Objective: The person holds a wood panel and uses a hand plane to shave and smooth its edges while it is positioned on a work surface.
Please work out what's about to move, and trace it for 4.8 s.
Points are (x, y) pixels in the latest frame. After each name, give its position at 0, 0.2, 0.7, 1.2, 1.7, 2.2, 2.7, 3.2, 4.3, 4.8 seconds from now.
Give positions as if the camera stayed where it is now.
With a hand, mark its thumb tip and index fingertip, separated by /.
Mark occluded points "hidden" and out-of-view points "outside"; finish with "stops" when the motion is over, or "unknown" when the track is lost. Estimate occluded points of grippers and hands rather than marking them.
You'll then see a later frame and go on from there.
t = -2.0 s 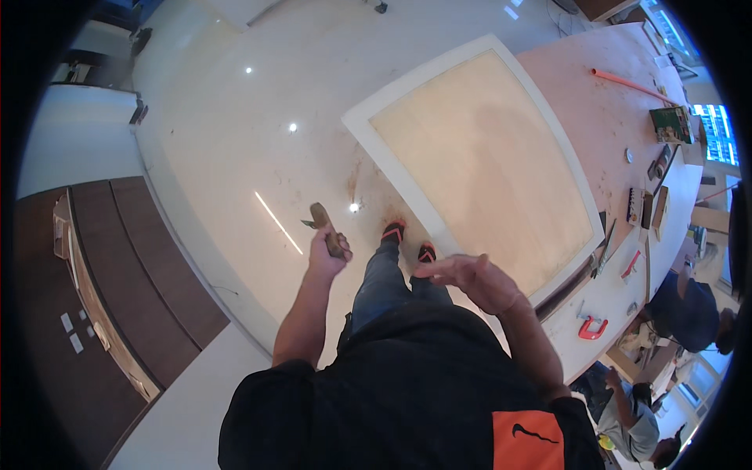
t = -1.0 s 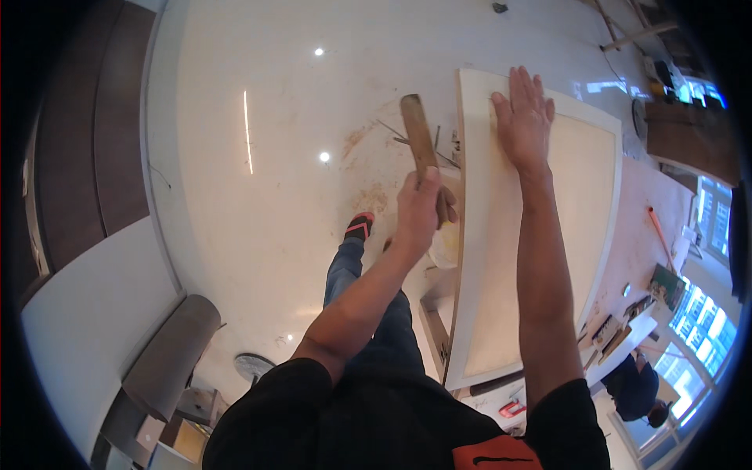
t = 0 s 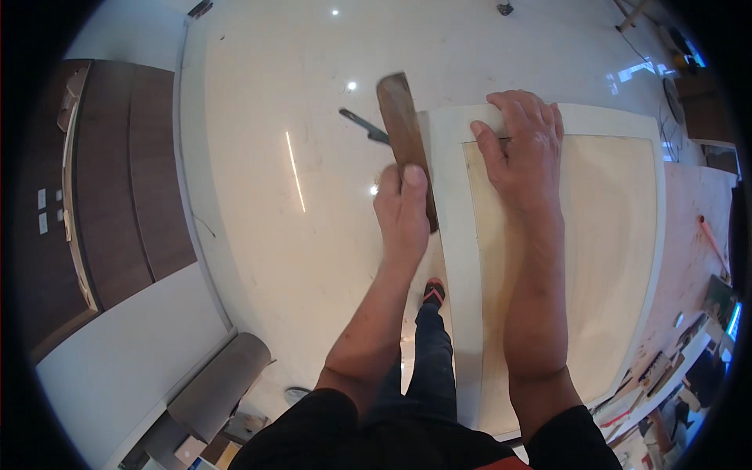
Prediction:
wooden hand plane: (408, 147) (388, 89) (386, 71) (400, 117) (430, 209) (417, 313) (479, 380) outside (212, 462) (301, 376)
white-framed wooden cabinet door panel: (552, 253) (552, 255) (553, 256) (553, 256) (559, 253) (556, 271) (562, 278) hidden hidden (329, 465)
left hand: (415, 161)/(420, 175) (388, 93)/(410, 123) (400, 92)/(405, 126) (417, 128)/(417, 160) (438, 202)/(432, 220) (435, 345)/(449, 307) (476, 418)/(478, 378) outside outside/(225, 466) (286, 382)/(286, 365)
right hand: (484, 121)/(498, 97) (483, 120)/(495, 97) (479, 117)/(492, 96) (483, 115)/(494, 96) (489, 115)/(500, 100) (515, 136)/(523, 92) (622, 151)/(615, 95) unknown

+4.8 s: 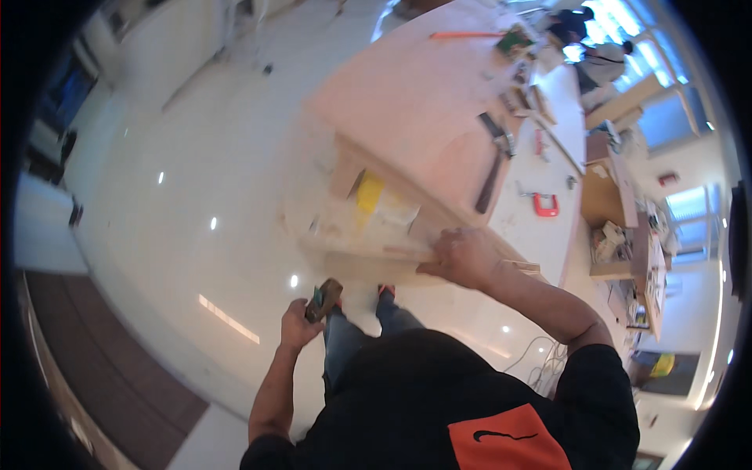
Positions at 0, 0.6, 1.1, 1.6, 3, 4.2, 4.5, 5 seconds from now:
wooden hand plane: (323, 301) (280, 343) (265, 322) (291, 307) (310, 280) (311, 277) (315, 269) (311, 234)
white-framed wooden cabinet door panel: (370, 253) (373, 241) (367, 253) (357, 260) (353, 272) (352, 266) (357, 266) (348, 246)
left hand: (320, 320)/(307, 304) (293, 347)/(288, 337) (246, 315)/(265, 308) (283, 317)/(284, 312) (303, 281)/(305, 285) (303, 276)/(304, 279) (311, 267)/(312, 270) (303, 231)/(305, 230)
right hand: (424, 269)/(446, 256) (385, 253)/(400, 248) (385, 262)/(398, 257) (370, 270)/(364, 259) (372, 301)/(362, 284) (369, 293)/(363, 274) (378, 299)/(370, 279) (365, 272)/(358, 254)

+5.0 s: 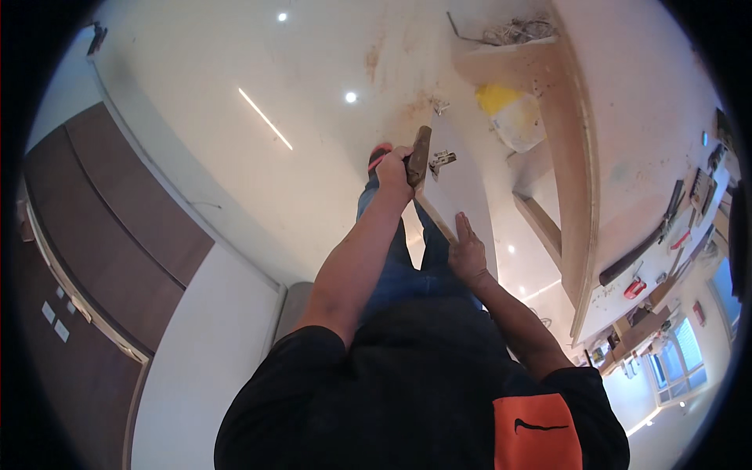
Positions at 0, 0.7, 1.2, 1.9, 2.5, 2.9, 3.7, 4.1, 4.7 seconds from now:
wooden hand plane: (418, 155) (449, 143) (463, 96) (373, 62) (366, 40) (384, 52) (399, 71) (409, 68) (402, 72)
white-framed wooden cabinet door panel: (456, 188) (496, 159) (495, 104) (468, 95) (466, 91) (457, 94) stops
left hand: (409, 144)/(412, 143) (441, 126)/(450, 132) (462, 79)/(471, 80) (377, 53)/(372, 56) (358, 31)/(358, 39) (375, 43)/(375, 51) (391, 63)/(389, 70) (405, 62)/(400, 68) (394, 64)/(394, 73)
right hand: (457, 240)/(463, 212) (508, 199)/(511, 177) (516, 148)/(519, 129) (465, 140)/(474, 120) (454, 147)/(465, 122) (440, 155)/(457, 122) unknown

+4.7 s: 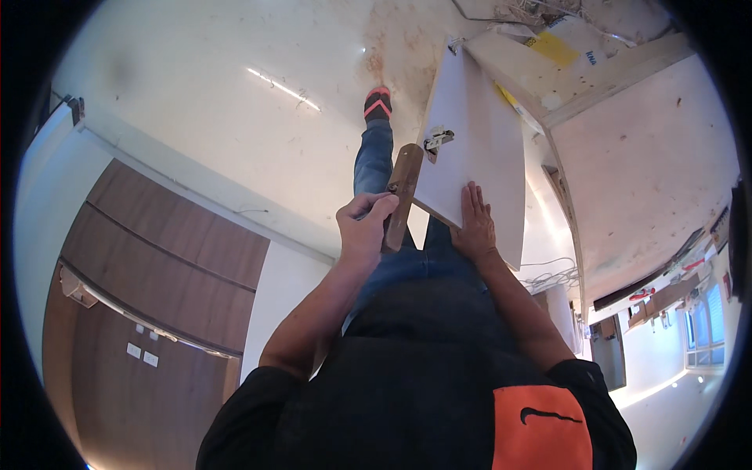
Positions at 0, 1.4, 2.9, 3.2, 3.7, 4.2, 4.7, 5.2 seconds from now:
wooden hand plane: (402, 196) (427, 106) (409, 204) (415, 135) (415, 114) (353, 177) (377, 212) (368, 216)
white-framed wooden cabinet door panel: (474, 143) (470, 139) (476, 137) (467, 141) (466, 138) (511, 130) (521, 157) (491, 169)
left hand: (393, 193)/(395, 193) (420, 105)/(417, 109) (399, 197)/(400, 197) (410, 133)/(410, 139) (409, 106)/(407, 112) (350, 171)/(348, 172) (368, 201)/(368, 202) (367, 207)/(369, 205)
right hand: (455, 218)/(469, 183) (455, 221)/(470, 184) (462, 223)/(475, 186) (459, 224)/(472, 186) (460, 223)/(471, 185) (525, 188)/(532, 165) (544, 168)/(556, 157) (512, 184)/(526, 175)

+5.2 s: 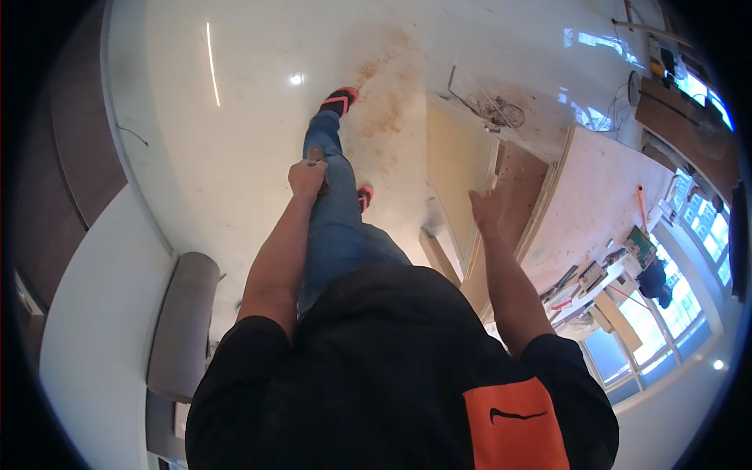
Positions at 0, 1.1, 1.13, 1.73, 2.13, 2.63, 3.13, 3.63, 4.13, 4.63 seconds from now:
wooden hand plane: (318, 167) (410, 130) (408, 135) (408, 137) (422, 115) (419, 118) (420, 126) (418, 130) (423, 126) (423, 116)
white-framed wooden cabinet door panel: (461, 174) (436, 156) (437, 158) (436, 157) (432, 152) stops
left hand: (329, 155)/(323, 158) (407, 123)/(404, 125) (404, 128)/(400, 130) (406, 128)/(400, 129) (421, 110)/(416, 113) (417, 114)/(412, 116) (416, 118)/(414, 120) (415, 125)/(411, 126) (420, 122)/(418, 123) (423, 109)/(418, 112)
right hand: (477, 189)/(485, 189) (394, 199)/(419, 182) (395, 201)/(420, 184) (395, 203)/(423, 184) (395, 200)/(421, 181) (397, 207)/(421, 184) (398, 208)/(421, 186) (404, 206)/(427, 184) (405, 200)/(430, 178) (408, 199)/(431, 178)

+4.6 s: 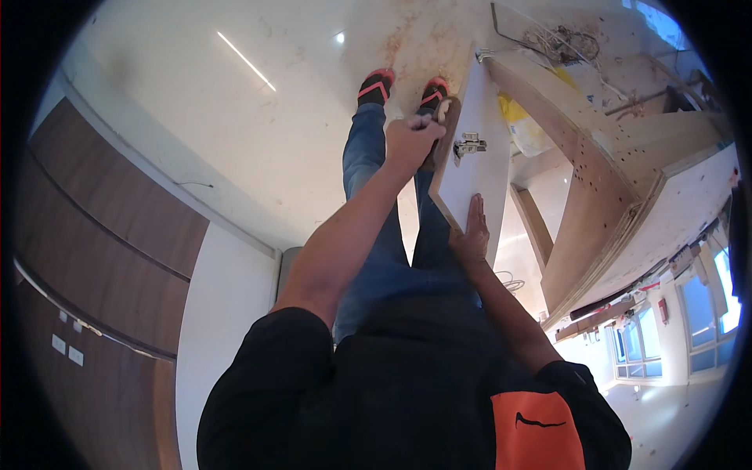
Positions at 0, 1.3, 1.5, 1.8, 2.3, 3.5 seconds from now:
wooden hand plane: (442, 133) (446, 133) (434, 208) (453, 100) (454, 113) (306, 180)
white-framed wooden cabinet door panel: (477, 153) (485, 154) (484, 151) (475, 146) (477, 150) (536, 160)
left hand: (439, 125)/(436, 128) (439, 129)/(438, 128) (425, 198)/(423, 196) (451, 97)/(446, 99) (447, 112)/(447, 113) (308, 166)/(301, 166)
right hand: (456, 219)/(477, 191) (454, 229)/(477, 202) (451, 227)/(475, 198) (446, 228)/(470, 198) (449, 236)/(472, 203) (538, 210)/(550, 183)

